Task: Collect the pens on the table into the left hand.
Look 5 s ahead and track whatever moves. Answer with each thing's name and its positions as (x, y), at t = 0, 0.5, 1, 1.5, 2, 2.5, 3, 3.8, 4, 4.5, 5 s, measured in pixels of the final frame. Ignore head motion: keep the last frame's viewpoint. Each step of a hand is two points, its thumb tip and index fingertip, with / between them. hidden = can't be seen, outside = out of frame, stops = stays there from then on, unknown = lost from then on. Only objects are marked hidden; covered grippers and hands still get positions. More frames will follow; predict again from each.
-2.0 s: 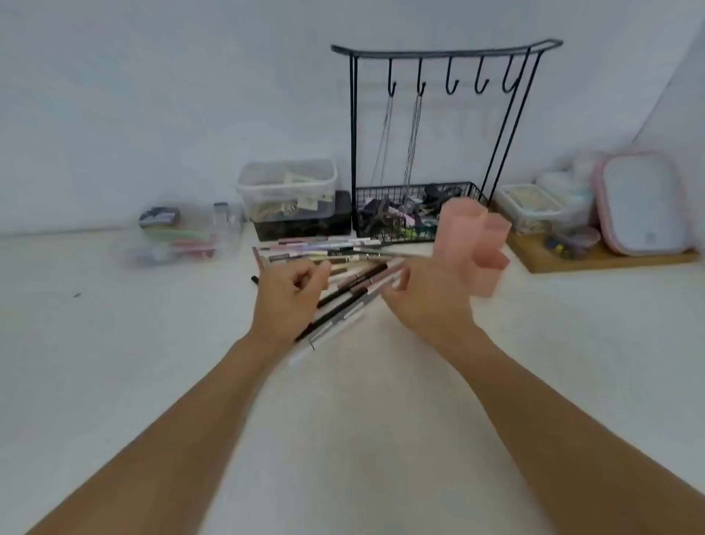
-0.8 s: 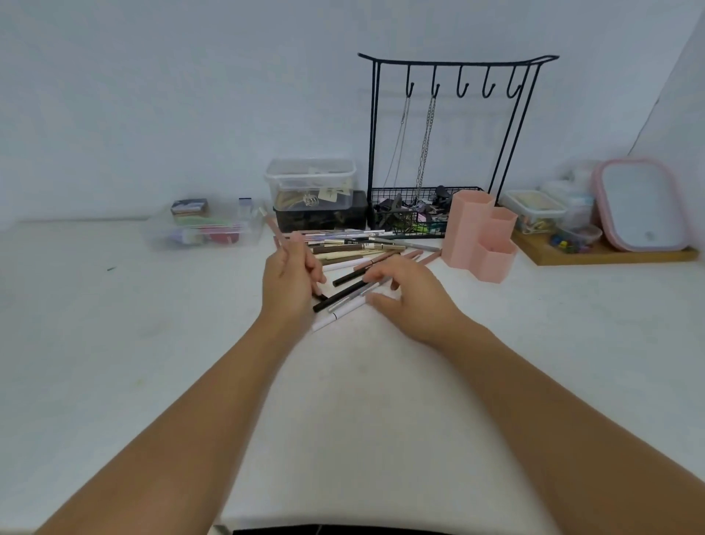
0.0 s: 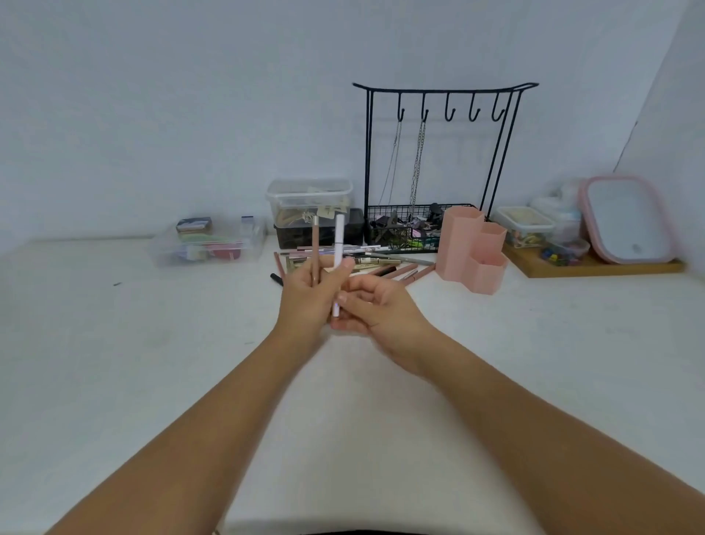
bunch of pink, white and black pens: (324, 265) (308, 252) (321, 257) (334, 259) (306, 247) (309, 255) (342, 275) (292, 253) (301, 254) (294, 249) (312, 250)
white pen: (338, 265) (309, 246) (324, 249) (337, 253) (310, 241) (314, 247) hidden hidden hidden hidden hidden
rose pink pen: (413, 279) (413, 279) (408, 295) (377, 242) hidden hidden hidden hidden hidden hidden hidden
slim silver pen: hidden hidden hidden hidden (376, 298) (377, 305) (352, 287) hidden hidden hidden hidden
slim silver pen: hidden hidden hidden hidden hidden hidden hidden (355, 309) (361, 311) (365, 256) (321, 249)
left hand: (351, 262)/(344, 271) (322, 248)/(326, 284) (343, 263)/(327, 290) (370, 271)/(356, 287) (335, 249)/(318, 277) (336, 266)/(316, 285) (386, 298)/(364, 302) (323, 258)/(304, 283) (330, 264)/(316, 288) (333, 244)/(328, 271) (337, 258)/(338, 284)
right hand: (337, 297)/(332, 294) (418, 288)/(405, 268) (426, 290)/(407, 292) (378, 239)/(372, 242) (394, 278)/(386, 267) (384, 300)/(381, 301) (355, 267)/(352, 266) (383, 295)/(367, 284) (382, 295)/(377, 294) (374, 275)/(371, 280) (337, 292)/(330, 282)

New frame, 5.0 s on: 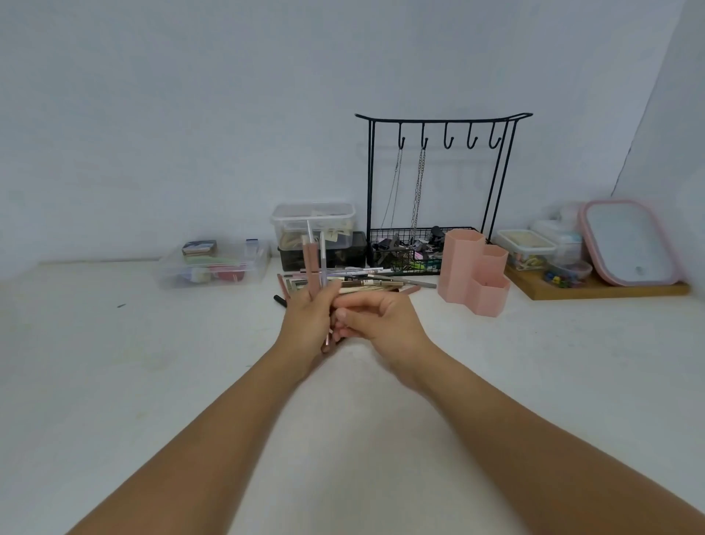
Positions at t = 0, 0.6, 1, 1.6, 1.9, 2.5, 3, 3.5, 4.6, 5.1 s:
bunch of pink, white and black pens: (315, 271) (271, 266) (309, 268) (262, 267) (240, 275) (250, 274) (264, 276) (225, 273) (285, 276) (283, 271)
black pen: (356, 328) (354, 333) (333, 284) (262, 267) (238, 269) hidden hidden hidden hidden hidden
slim beige pen: hidden hidden hidden hidden (295, 304) (309, 279) (283, 281) hidden hidden hidden
black pen: hidden (297, 321) (297, 321) (297, 321) (297, 321) (297, 321) (288, 322) (281, 323) (290, 267) (288, 264)
left hand: (340, 279)/(341, 305) (302, 277)/(283, 299) (330, 263)/(333, 297) (282, 261)/(286, 284) (263, 285)/(268, 299) (272, 280)/(281, 299) (301, 280)/(292, 300) (245, 279)/(254, 290) (334, 281)/(321, 290) (310, 271)/(312, 295)
right hand: (340, 313)/(333, 302) (373, 322)/(364, 321) (335, 301)/(332, 295) (340, 315)/(345, 313) (296, 327)/(330, 319) (330, 297)/(332, 305) (292, 318)/(290, 322) (311, 329)/(314, 325) (311, 305)/(303, 298) (406, 296)/(388, 283)

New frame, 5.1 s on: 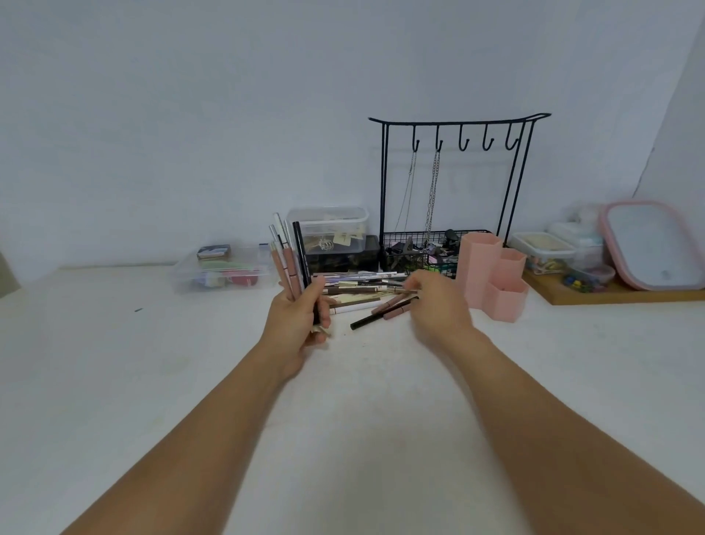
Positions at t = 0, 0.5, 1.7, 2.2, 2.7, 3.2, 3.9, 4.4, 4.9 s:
bunch of pink, white and black pens: (297, 276) (306, 280) (328, 285) (309, 276) (317, 283) (319, 282) (305, 280) (311, 281) (327, 283)
black pen: (306, 270) (318, 278) hidden hidden hidden hidden hidden hidden hidden
rose pink pen: (398, 312) (407, 318) (352, 272) hidden hidden hidden hidden hidden hidden
black pen: (377, 317) (377, 317) hidden (385, 312) (375, 254) (340, 279) (317, 279) (324, 274) hidden
rose pink pen: hidden (383, 304) (383, 304) (383, 304) (383, 304) (383, 304) (383, 304) (380, 305) (355, 283)
left hand: (324, 276)/(326, 300) (342, 285)/(324, 311) (361, 305)/(352, 310) (340, 276)/(343, 294) (354, 286)/(342, 305) (342, 278)/(356, 307) (341, 291)/(338, 302) (341, 283)/(334, 301) (358, 286)/(351, 316)
right hand: (421, 301)/(403, 288) (427, 308)/(415, 309) (338, 300)/(340, 303) (405, 313)/(397, 304) (367, 280)/(367, 280) (339, 305)/(339, 306) (395, 309)/(382, 294) (385, 301)/(380, 303) (356, 269)/(353, 266)

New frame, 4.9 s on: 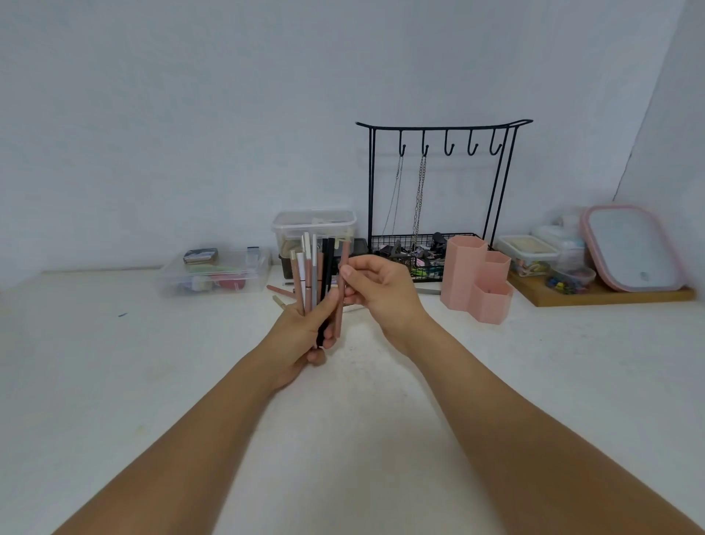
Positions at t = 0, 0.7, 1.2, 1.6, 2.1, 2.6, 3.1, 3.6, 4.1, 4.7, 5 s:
bunch of pink, white and black pens: (314, 287) (296, 281) (306, 287) (307, 287) (318, 291) (306, 283) (296, 284) (294, 283) (287, 273) (344, 284) (403, 286)
gray pen: (415, 290) (415, 290) (393, 291) (379, 270) (334, 287) (314, 271) hidden hidden hidden hidden hidden
cream pen: hidden hidden hidden hidden hidden (364, 294) (381, 301) (371, 266) (295, 259) hidden hidden
left hand: (345, 289)/(338, 320) (333, 287)/(325, 305) (345, 297)/(336, 308) (344, 298)/(338, 306) (356, 304)/(352, 313) (343, 295)/(329, 307) (331, 290)/(328, 307) (328, 290)/(326, 305) (334, 283)/(323, 292) (333, 305)/(341, 300) (400, 325)/(407, 314)
right hand: (343, 272)/(340, 269) (415, 301)/(415, 278) (424, 296)/(414, 293) (382, 271)/(379, 273) (343, 294)/(341, 287) (374, 287)/(378, 284) (396, 303)/(397, 299) (400, 275)/(400, 271) (322, 314)/(325, 310) (309, 304)/(319, 299) (372, 292)/(372, 301)

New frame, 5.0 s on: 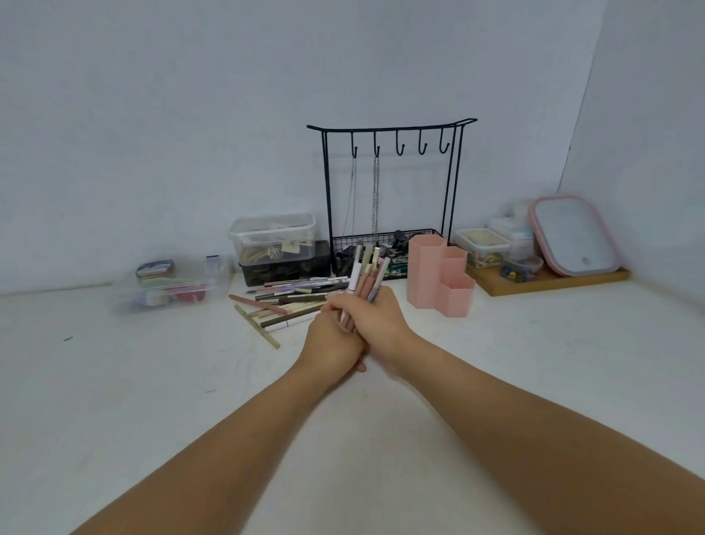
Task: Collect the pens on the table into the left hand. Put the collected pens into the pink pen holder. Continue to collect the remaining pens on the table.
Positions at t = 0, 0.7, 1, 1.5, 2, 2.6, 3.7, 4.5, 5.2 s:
pink pen holder: (439, 276) (439, 276) (439, 276) (426, 273) (382, 302) (387, 301) (398, 288) (424, 264) (424, 264)
bunch of pink, white and black pens: (362, 287) (378, 295) (403, 295) (450, 260) (416, 273) (432, 240) (423, 241) stops
left hand: (361, 326)/(369, 314) (328, 286)/(373, 288) (333, 276)/(360, 290) (355, 285)/(370, 299) (382, 307)/(354, 268) (401, 335)/(368, 277) (390, 324)/(380, 276) (324, 303)/(333, 288) (261, 300)/(265, 293)
right hand: (329, 296)/(331, 304) (346, 285)/(356, 289) (376, 295)/(387, 303) (441, 279)/(441, 276) (392, 286)/(394, 277) (409, 232)/(415, 236) (418, 276)/(441, 270) (383, 306)/(388, 281) (336, 300)/(337, 281)

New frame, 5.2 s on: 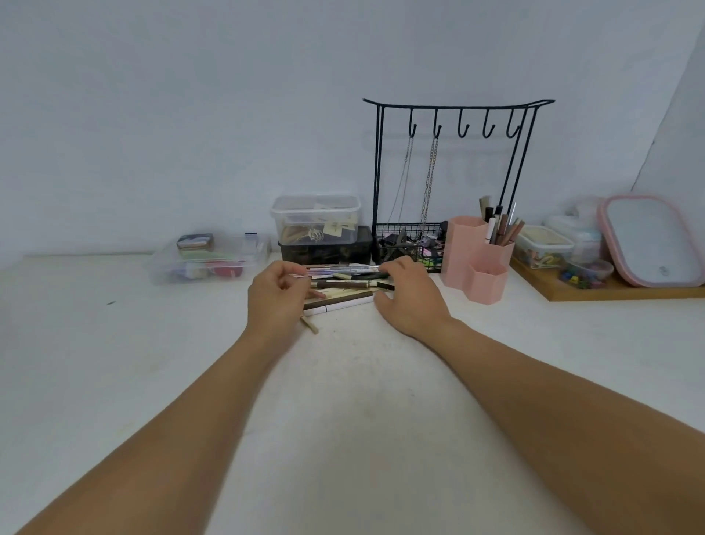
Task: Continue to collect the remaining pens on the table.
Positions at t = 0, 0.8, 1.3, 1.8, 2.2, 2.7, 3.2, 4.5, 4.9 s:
black pen with cream cap: (372, 285) (319, 254) (251, 264) (266, 266) (263, 266) (290, 271) (263, 261) (291, 292) (272, 280)
cream pen: hidden hidden (357, 289) (371, 292) (365, 276) (301, 258) (265, 246) (288, 257) (274, 255)
white pen: (339, 306) (339, 306) (339, 306) (339, 306) (339, 306) (339, 306) (339, 306) (274, 275) (268, 261)
left hand: (302, 282)/(307, 275) (319, 257)/(326, 267) (261, 268)/(273, 281) (279, 275)/(288, 286) (279, 275)/(290, 283) (292, 248)/(309, 244) (276, 254)/(287, 268) (314, 256)/(316, 287) (295, 247)/(303, 291)
right hand: (378, 289)/(380, 269) (343, 276)/(336, 272) (386, 279)/(380, 265) (400, 290)/(395, 284) (401, 276)/(397, 282) (334, 282)/(329, 286) (379, 293)/(371, 282) (308, 310)/(307, 305) (326, 294)/(326, 289)

